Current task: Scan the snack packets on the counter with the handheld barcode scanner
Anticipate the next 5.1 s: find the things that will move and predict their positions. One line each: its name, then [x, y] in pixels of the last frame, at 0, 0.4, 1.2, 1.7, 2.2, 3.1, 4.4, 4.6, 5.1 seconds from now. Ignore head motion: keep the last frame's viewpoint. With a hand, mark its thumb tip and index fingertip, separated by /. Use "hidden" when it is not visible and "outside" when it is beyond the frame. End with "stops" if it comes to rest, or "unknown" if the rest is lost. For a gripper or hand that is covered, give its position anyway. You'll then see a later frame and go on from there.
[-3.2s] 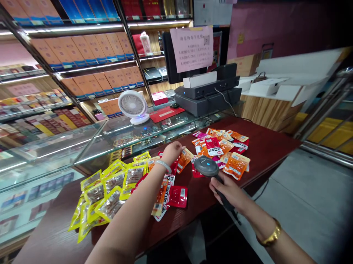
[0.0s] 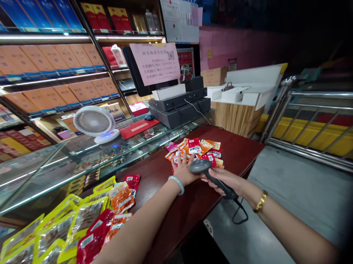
handheld barcode scanner: [208, 173] [207, 186] [180, 237] [168, 220] [171, 226] outside [162, 248] [166, 243] [164, 243]
red snack packet: hidden hidden [132, 211] [141, 204] hidden hidden hidden hidden hidden
orange snack packet: hidden hidden hidden hidden hidden [111, 223] [152, 178] stops
red snack packet: [152, 226] [152, 226] [152, 226] [152, 226] [152, 226] [152, 226] [143, 222] [160, 183] [165, 177]
left hand: [204, 177]/[193, 155] [173, 192]/[171, 173] [128, 220]/[122, 213] [135, 213]/[132, 202] [109, 248]/[98, 244] [95, 247]/[96, 242] [127, 238]/[123, 231] [147, 205]/[144, 192] [128, 203]/[115, 207]
right hand: [208, 168]/[205, 178] [206, 188]/[205, 191] [176, 251]/[182, 252] [163, 231]/[170, 237] [167, 239]/[173, 243] outside outside [161, 261]/outside [159, 263]/outside

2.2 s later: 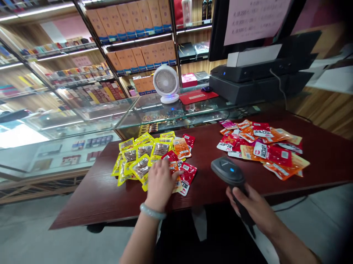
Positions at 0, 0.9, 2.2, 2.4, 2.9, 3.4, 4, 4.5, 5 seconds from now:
handheld barcode scanner: [233, 180] [211, 194] [224, 190] [227, 189] [226, 188] [232, 170] [232, 175] [234, 167] [237, 170]
orange snack packet: hidden [181, 157] [215, 140] stops
red snack packet: [188, 174] [188, 174] [194, 169] [217, 147] [231, 142] [231, 142] [231, 142] hidden hidden
orange snack packet: [181, 147] [181, 147] [181, 147] [181, 147] [185, 147] [203, 152] [235, 150] [235, 150] hidden
red snack packet: hidden hidden [170, 158] [170, 158] [170, 158] [170, 158] [188, 154] [206, 151] [235, 143]
left hand: [179, 170]/[172, 164] [172, 165]/[171, 162] [190, 172]/[186, 166] [209, 158]/[206, 147] [188, 150]/[177, 149] [196, 160]/[192, 155] [189, 147]/[180, 143] [198, 156]/[193, 149] [209, 146]/[209, 136]
right hand: [231, 187]/[231, 193] [210, 204]/[211, 206] [223, 198]/[224, 203] [226, 197]/[226, 204] [225, 198]/[226, 204] [231, 174]/[229, 179] [231, 179]/[231, 186] [234, 170]/[231, 174] [237, 172]/[235, 178]

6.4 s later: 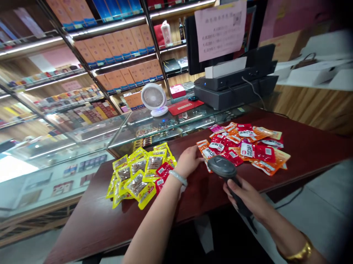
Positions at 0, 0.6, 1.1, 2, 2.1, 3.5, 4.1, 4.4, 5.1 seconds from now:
handheld barcode scanner: [228, 175] [218, 180] [216, 178] [225, 181] [222, 182] [215, 182] [208, 177] [197, 151] [201, 150]
red snack packet: [164, 171] [171, 168] [192, 162] [234, 165] [234, 165] [234, 165] [234, 165] [234, 165] hidden
red snack packet: [160, 184] [160, 184] [160, 184] [171, 196] [169, 197] [206, 150] hidden hidden hidden
yellow snack packet: hidden [154, 167] [154, 167] [154, 167] [154, 167] [151, 167] [159, 159] [173, 143] [172, 146]
left hand: [203, 160]/[200, 147] [166, 164]/[164, 163] [190, 165]/[188, 159] [166, 190]/[160, 188] [167, 195]/[160, 192] [155, 171]/[143, 166] [161, 167]/[153, 166] [174, 150]/[169, 149] [174, 150]/[169, 149]
right hand: [226, 179]/[226, 183] [217, 185]/[218, 189] [215, 182]/[215, 186] [224, 187]/[225, 192] [221, 190]/[223, 194] [214, 189]/[217, 196] [205, 180]/[206, 184] [193, 148]/[192, 154] [194, 137]/[193, 145]

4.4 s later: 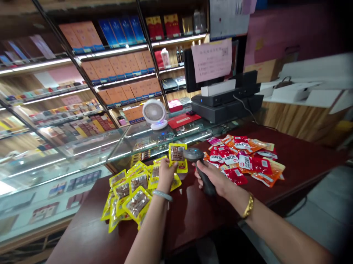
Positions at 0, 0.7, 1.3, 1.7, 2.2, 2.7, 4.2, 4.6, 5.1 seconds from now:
handheld barcode scanner: [200, 163] [202, 161] [204, 163] [194, 163] [195, 161] [196, 161] [191, 168] stops
yellow snack packet: [178, 155] [175, 158] [183, 168] [183, 168] [183, 168] [183, 168] hidden hidden hidden
yellow snack packet: hidden [156, 173] [156, 173] [160, 175] [168, 167] [187, 166] hidden hidden hidden
yellow snack packet: hidden hidden hidden [172, 183] [172, 183] [173, 183] hidden [178, 167] [178, 167]
yellow snack packet: hidden hidden [160, 165] [160, 165] [160, 165] [160, 165] [160, 165] [162, 167] [169, 167]
left hand: [176, 162]/[170, 161] [175, 163]/[170, 162] [179, 166]/[176, 161] [161, 175]/[153, 174] [167, 167]/[160, 166] [172, 175]/[168, 168] unknown
right hand: [196, 160]/[194, 165] [195, 149]/[194, 157] [195, 152]/[195, 158] [190, 159]/[194, 166] [192, 158]/[194, 166] [193, 156]/[193, 164] [188, 165]/[190, 171] [189, 164]/[190, 170] [191, 162]/[192, 169]

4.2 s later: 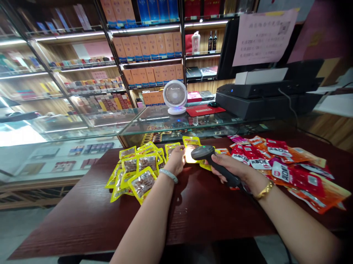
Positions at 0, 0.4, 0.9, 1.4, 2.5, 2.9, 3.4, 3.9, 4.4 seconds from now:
handheld barcode scanner: [212, 159] [212, 158] [213, 157] [215, 155] [201, 162] [184, 173] [193, 166] [198, 157] [195, 162]
yellow snack packet: [172, 150] [175, 152] [182, 153] hidden hidden hidden hidden hidden hidden
yellow snack packet: hidden hidden hidden [181, 140] [219, 145] stops
yellow snack packet: [143, 183] [143, 183] [143, 183] [143, 183] [143, 183] [141, 197] [160, 175] [233, 145] [233, 145]
yellow snack packet: hidden hidden hidden hidden hidden [147, 167] [147, 167] [147, 167] [158, 171]
right hand: [210, 155]/[209, 163] [211, 154]/[209, 162] [214, 152]/[212, 162] [216, 151]/[214, 161] [200, 159]/[197, 169] [185, 169]/[182, 180] [194, 165]/[191, 175] [200, 157]/[193, 166] [197, 160]/[191, 170]

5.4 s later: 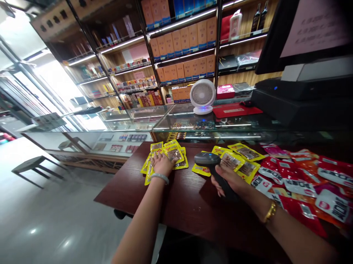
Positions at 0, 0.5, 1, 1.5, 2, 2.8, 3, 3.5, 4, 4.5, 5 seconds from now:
yellow snack packet: [175, 155] [192, 152] [218, 151] [218, 151] [218, 151] [218, 151] [218, 151] [218, 151] [218, 151] hidden hidden
yellow snack packet: [181, 161] [181, 161] [181, 161] [184, 160] [193, 155] [201, 149] stops
yellow snack packet: [172, 145] [172, 145] [172, 145] [172, 145] [172, 145] [178, 148] [185, 156] [188, 153] [198, 147] [214, 151] [214, 151]
yellow snack packet: hidden [159, 160] [159, 160] [159, 160] [159, 160] [159, 160] [159, 160] [159, 160] [159, 160] [160, 162] [181, 164]
left hand: [176, 158]/[164, 154] [183, 152]/[183, 153] [195, 151]/[193, 149] [182, 159]/[177, 157] [186, 157]/[185, 155] [187, 159]/[181, 150] [183, 156]/[179, 154] [184, 152]/[181, 153] [198, 153]/[194, 153] [159, 161]/[151, 163] [176, 164]/[172, 163]

